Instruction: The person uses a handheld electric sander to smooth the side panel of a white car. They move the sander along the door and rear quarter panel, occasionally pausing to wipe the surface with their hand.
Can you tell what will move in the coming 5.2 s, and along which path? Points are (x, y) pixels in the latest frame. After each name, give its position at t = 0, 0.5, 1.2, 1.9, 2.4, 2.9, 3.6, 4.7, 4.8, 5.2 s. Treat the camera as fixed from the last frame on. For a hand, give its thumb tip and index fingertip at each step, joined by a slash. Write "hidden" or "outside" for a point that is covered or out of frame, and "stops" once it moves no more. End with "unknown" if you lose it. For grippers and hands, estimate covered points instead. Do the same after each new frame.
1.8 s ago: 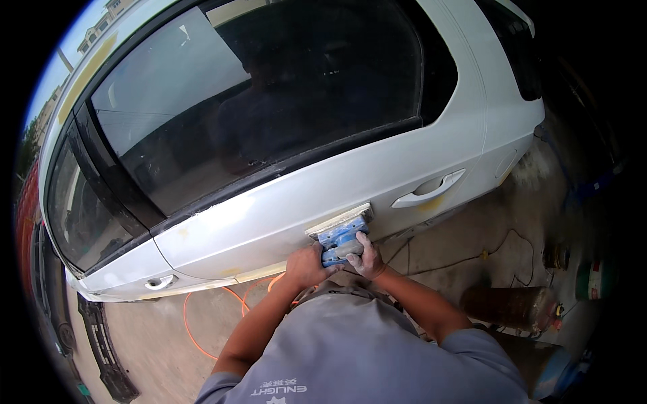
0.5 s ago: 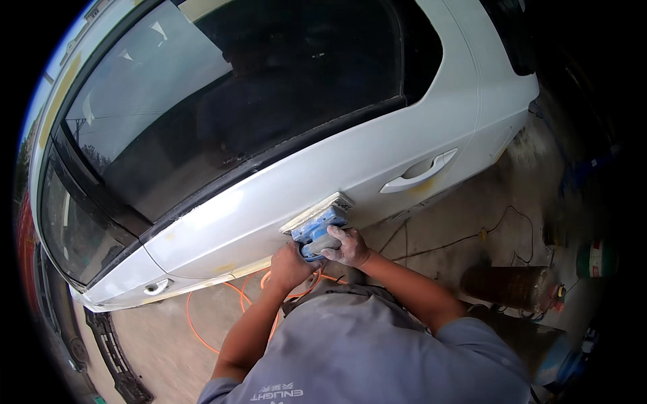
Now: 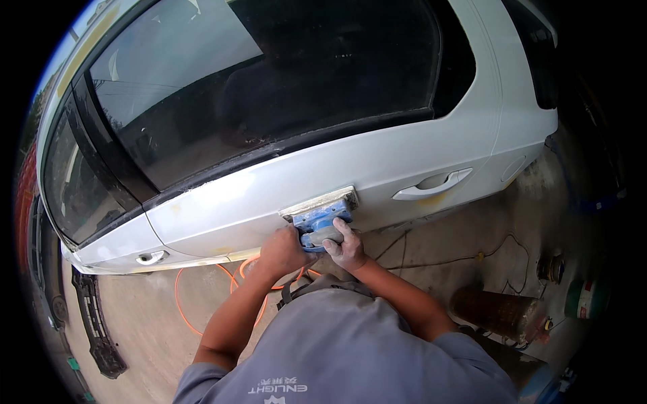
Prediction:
blue handheld sander: (320, 219) (323, 224) (333, 220) (334, 223) (336, 220) (295, 230) (298, 221) (296, 224) (307, 217) (304, 221)
left hand: (321, 257)/(300, 242) (311, 257)/(296, 245) (317, 256)/(305, 245) (315, 255)/(305, 247) (324, 255)/(309, 245) (297, 263)/(284, 246) (289, 258)/(279, 242) (287, 265)/(279, 248) stops
right hand: (323, 244)/(337, 219) (324, 245)/(336, 222) (337, 241)/(348, 220) (338, 240)/(349, 222) (339, 240)/(350, 219) (295, 256)/(305, 231) (289, 228)/(326, 234) (288, 233)/(316, 230) (299, 225)/(325, 227) (295, 230)/(325, 228)

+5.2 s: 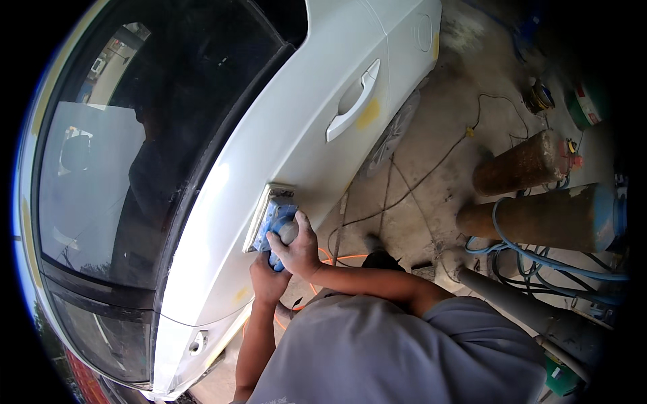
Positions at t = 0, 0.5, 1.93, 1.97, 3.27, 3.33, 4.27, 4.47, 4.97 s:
blue handheld sander: (274, 220) (284, 204) (303, 172) (302, 174) (286, 203) (292, 206) (278, 210) (285, 205) (279, 210)
left hand: (292, 263)/(276, 256) (299, 251)/(280, 246) (321, 215)/(295, 215) (321, 214)/(296, 214) (304, 243)/(282, 243) (308, 242)/(285, 243) (297, 249)/(277, 249) (301, 246)/(278, 246) (298, 250)/(277, 248)
right hand: (271, 234)/(295, 213) (284, 213)/(308, 196) (314, 161)/(319, 170) (313, 160)/(318, 172) (300, 199)/(306, 200) (304, 200)/(309, 202) (285, 212)/(293, 207) (291, 206)/(297, 204) (283, 215)/(290, 208)

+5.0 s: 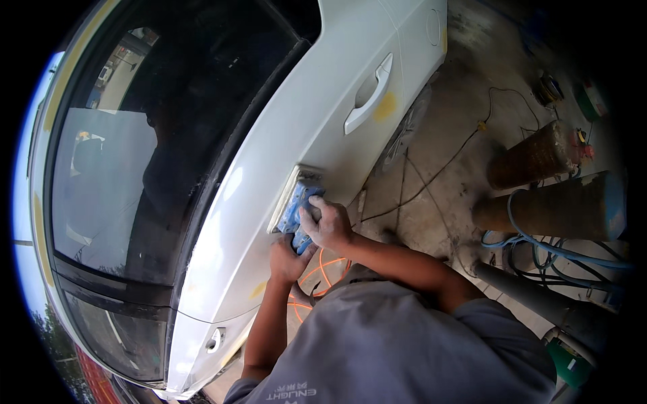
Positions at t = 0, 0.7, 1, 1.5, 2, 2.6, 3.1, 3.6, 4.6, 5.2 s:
blue handheld sander: (298, 205) (310, 180) (276, 232) (299, 194) (305, 191) (288, 212) (306, 190) (291, 222) (303, 202) (304, 196)
left hand: (317, 244)/(296, 243) (334, 219)/(309, 223) (297, 272)/(280, 266) (319, 236)/(297, 234) (324, 232)/(301, 234) (306, 252)/(284, 251) (327, 227)/(301, 228) (313, 258)/(291, 257) (325, 237)/(297, 238) (322, 235)/(297, 240)
right hand: (302, 210)/(310, 203) (324, 171)/(327, 182) (276, 246)/(281, 233) (307, 195)/(311, 196) (314, 193)/(317, 192) (297, 216)/(300, 214) (329, 179)/(329, 193) (307, 220)/(310, 224) (324, 193)/(324, 203) (328, 186)/(323, 194)

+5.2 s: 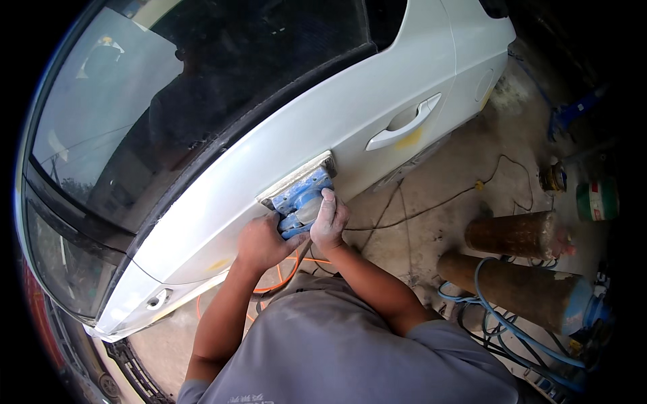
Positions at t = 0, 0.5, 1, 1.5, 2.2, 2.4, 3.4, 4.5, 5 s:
blue handheld sander: (300, 193) (302, 191) (299, 203) (304, 193) (301, 192) (346, 161) (320, 179) (257, 206) (300, 193)
left hand: (304, 237)/(276, 233) (309, 235)/(281, 229) (304, 241)/(280, 234) (312, 237)/(284, 230) (308, 236)/(280, 232) (352, 207)/(324, 203) (337, 221)/(312, 214) (282, 248)/(268, 239) (315, 238)/(296, 223)
right hand: (329, 193)/(319, 198) (329, 191)/(320, 200) (324, 199)/(315, 206) (331, 192)/(324, 194) (326, 190)/(321, 186) (375, 153)/(367, 152) (337, 182)/(337, 177) (258, 238)/(266, 231) (306, 207)/(309, 200)

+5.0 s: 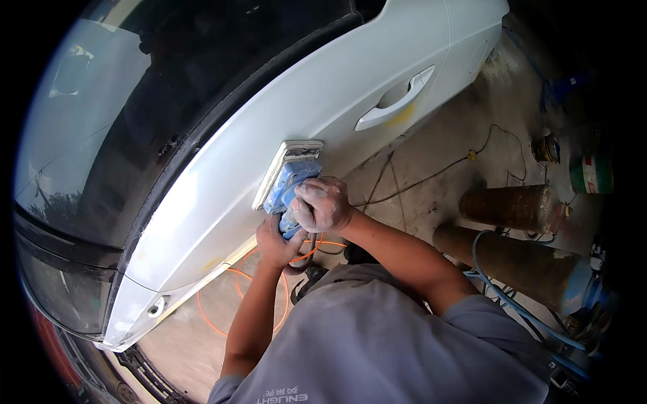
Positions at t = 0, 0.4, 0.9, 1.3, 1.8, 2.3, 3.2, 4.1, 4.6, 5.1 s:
blue handheld sander: (289, 182) (305, 185) (294, 195) (284, 196) (290, 175) (282, 225) (232, 282) (186, 362) (231, 258) (228, 260)
left hand: (308, 227)/(288, 213) (318, 226)/(296, 217) (304, 235)/(286, 222) (294, 239)/(274, 228) (305, 224)/(275, 218) (297, 259)/(271, 256) (270, 295)/(236, 302) (192, 365)/(196, 372) (230, 271)/(233, 271) (221, 271)/(231, 266)
right hand: (297, 198)/(300, 190) (313, 198)/(316, 191) (306, 206)/(307, 200) (297, 209)/(297, 203) (311, 184)/(308, 183) (300, 229)/(300, 230) (251, 305)/(243, 280) (146, 184)/(144, 181) (146, 211)/(143, 212) (143, 216)/(142, 216)

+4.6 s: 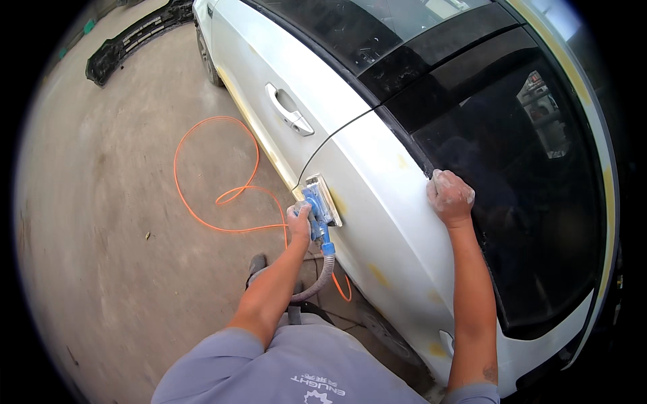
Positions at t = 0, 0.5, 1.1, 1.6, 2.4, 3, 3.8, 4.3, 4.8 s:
blue handheld sander: (319, 207) (321, 207) (337, 218) (323, 216) (335, 220) (327, 215) (342, 219) (330, 210) (338, 214)
left hand: (306, 205)/(302, 204) (313, 199)/(310, 206) (334, 214)/(322, 216) (318, 204)/(320, 207) (324, 211)/(325, 215) (320, 206)/(320, 210) (335, 215)/(324, 221) (329, 206)/(319, 213) (332, 211)/(321, 217)

